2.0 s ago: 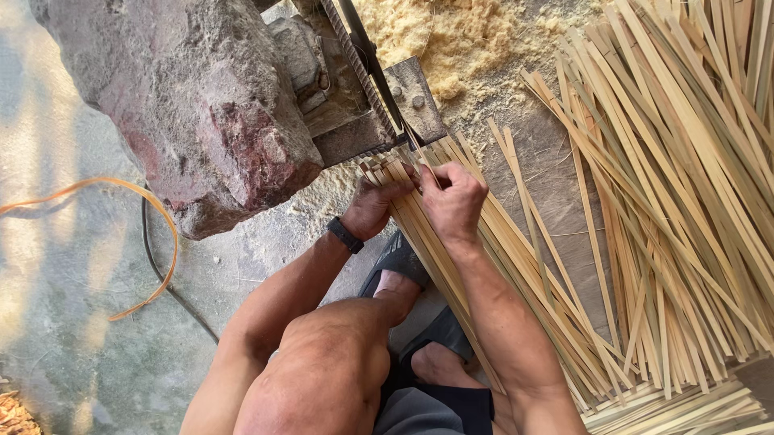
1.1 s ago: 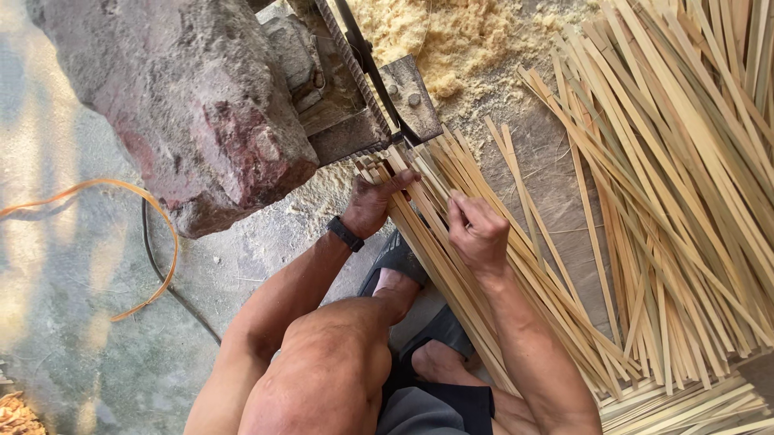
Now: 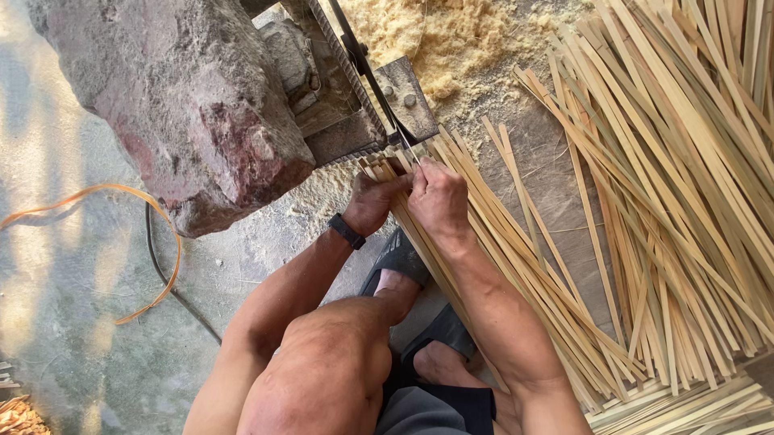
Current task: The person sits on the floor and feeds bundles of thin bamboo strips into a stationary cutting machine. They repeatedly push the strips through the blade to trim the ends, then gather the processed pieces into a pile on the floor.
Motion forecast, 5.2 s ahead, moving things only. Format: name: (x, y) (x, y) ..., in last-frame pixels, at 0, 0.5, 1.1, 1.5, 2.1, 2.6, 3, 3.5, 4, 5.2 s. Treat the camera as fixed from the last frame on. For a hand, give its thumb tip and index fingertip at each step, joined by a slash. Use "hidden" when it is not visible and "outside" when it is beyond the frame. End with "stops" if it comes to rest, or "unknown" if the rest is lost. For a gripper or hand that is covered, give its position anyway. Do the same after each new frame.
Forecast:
left hand: (408, 180)/(413, 177) (413, 181)/(417, 160) (411, 179)/(411, 171) (399, 173)/(399, 168) (412, 170)/(410, 163) (406, 180)/(408, 173) (409, 177)/(411, 166) stops
right hand: (418, 168)/(419, 162) (444, 196)/(443, 186) (444, 218)/(448, 203) (435, 189)/(437, 174) (442, 211)/(446, 196) (423, 172)/(425, 167) (441, 200)/(443, 188) (447, 206)/(452, 190) (423, 171)/(423, 162) (446, 215)/(447, 202)

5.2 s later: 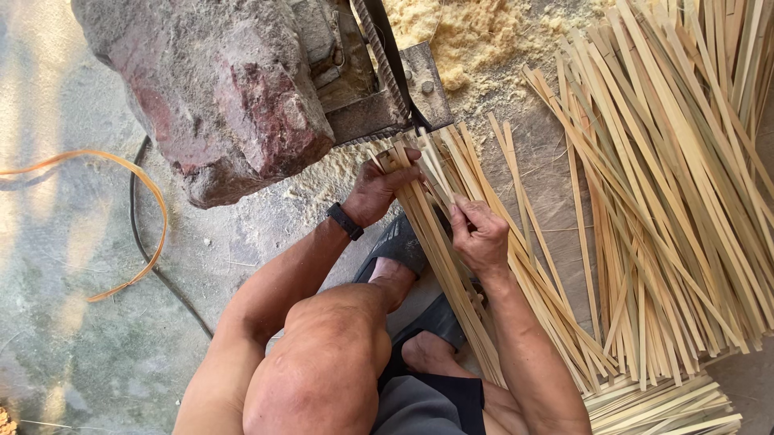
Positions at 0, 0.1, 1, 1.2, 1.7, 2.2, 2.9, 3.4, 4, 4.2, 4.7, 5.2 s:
left hand: (413, 170)/(418, 156) (415, 172)/(415, 156) (421, 162)/(425, 161) (415, 172)/(418, 160) (422, 169)/(417, 167) (415, 160)/(421, 153) (411, 168)/(418, 169) (413, 174)/(419, 167) (423, 183)/(424, 164) (418, 183)/(422, 171) (418, 169)/(421, 166) (422, 173)/(424, 168)
right hand: (453, 206)/(455, 194) (455, 197)/(456, 182) (456, 204)/(458, 184) (450, 183)/(451, 174) (454, 189)/(459, 174) (447, 183)/(450, 181) (409, 136)/(444, 142) (451, 194)/(463, 199) (449, 202)/(448, 192) (447, 178)/(450, 166) (454, 200)/(462, 182) (440, 169)/(442, 159)

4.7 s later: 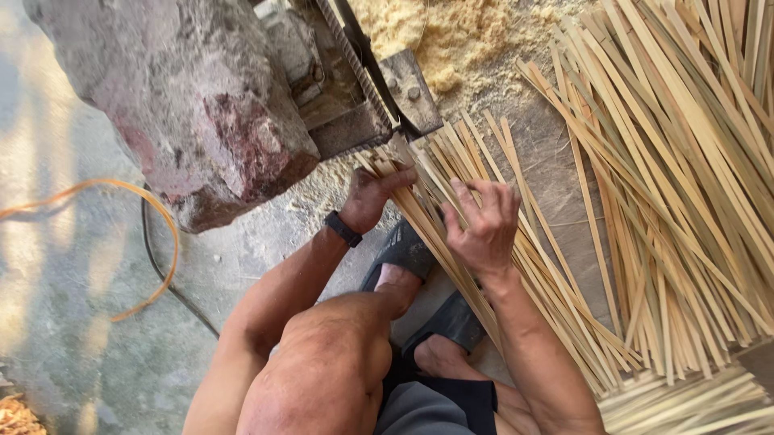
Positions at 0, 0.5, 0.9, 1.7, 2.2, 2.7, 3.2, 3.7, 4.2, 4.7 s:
right hand: (446, 203)/(453, 185) (431, 173)/(433, 162) (446, 186)/(449, 174) (425, 162)/(425, 162) (442, 201)/(443, 193) (435, 180)/(438, 170) (442, 207)/(440, 199) (441, 188)/(444, 179) (430, 167)/(433, 165) (441, 181)/(442, 167)

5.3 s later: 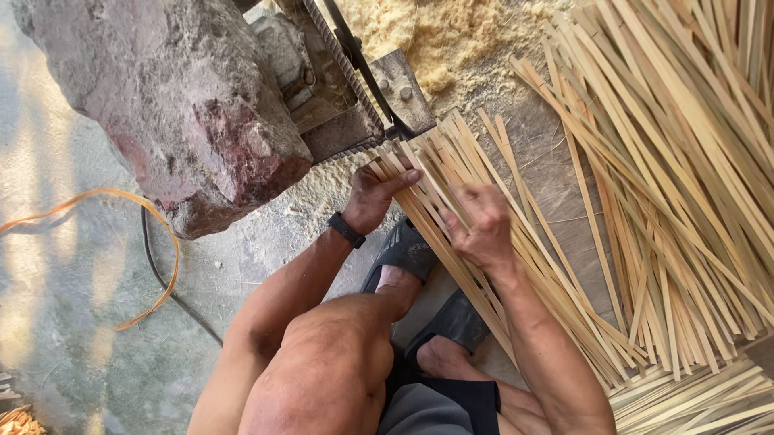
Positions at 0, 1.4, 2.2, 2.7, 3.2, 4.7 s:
loose bunch of bamboo strips: (533, 262) (533, 262) (533, 262) (533, 262) (533, 262) (534, 282)
left hand: (414, 177)/(415, 168) (405, 169)/(408, 168) (408, 177)/(408, 172) (406, 177)/(415, 165) (421, 172)/(428, 166) (477, 226)/(469, 234)
right hand: (447, 209)/(449, 197) (419, 163)/(421, 156) (431, 170)/(431, 163) (426, 171)/(426, 164) (444, 212)/(449, 197) (484, 260)/(506, 236)

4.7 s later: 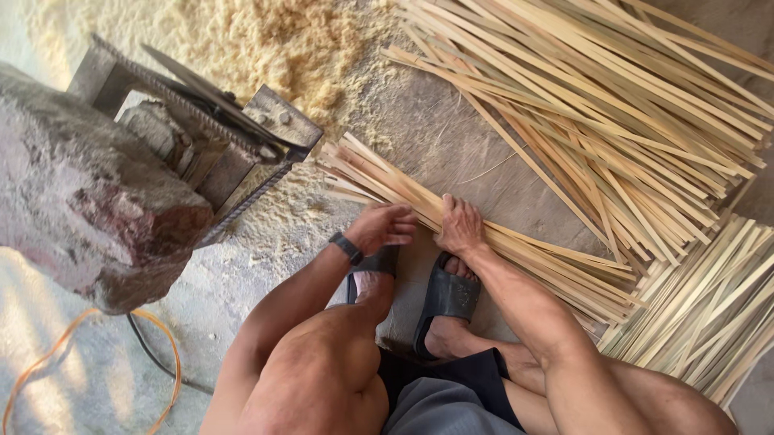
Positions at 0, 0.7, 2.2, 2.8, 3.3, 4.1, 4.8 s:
loose bunch of bamboo strips: (478, 230) (605, 44) hidden hidden hidden hidden hidden
thick bundle of bamboo strips: hidden hidden hidden hidden hidden (659, 342) (647, 307)
left hand: (410, 203)/(408, 213) (442, 215)/(441, 209) (444, 237)/(443, 214) (645, 357)/(633, 335) (671, 360)/(636, 336) (676, 370)/(640, 337) (643, 347)/(628, 337)
right hand: (438, 231)/(446, 201) (531, 78)/outside (632, 68)/(670, 27) (679, 410)/outside (740, 378)/(759, 396) (666, 382)/(683, 387) (606, 367)/(650, 363)

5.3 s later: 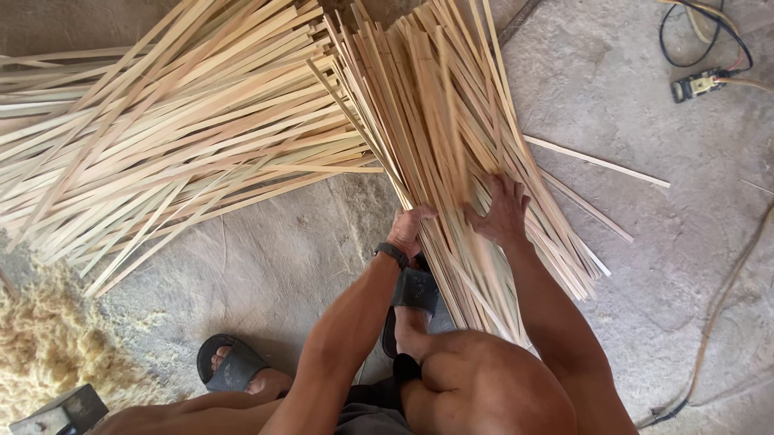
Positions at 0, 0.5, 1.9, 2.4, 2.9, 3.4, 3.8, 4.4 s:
thick bundle of bamboo strips: (429, 187) (441, 187) (64, 386) outside outside outside (187, 402) (160, 420)
left hand: (434, 213)/(437, 207) (456, 219)/(458, 210) outside outside outside outside/(129, 413) (136, 408)/(145, 388) (96, 433)/(100, 417)
right hand: (464, 209)/(486, 174) (457, 213)/(492, 181) (54, 419)/outside outside outside outside/(153, 422) (144, 396)/(142, 387) (99, 412)/(106, 406)

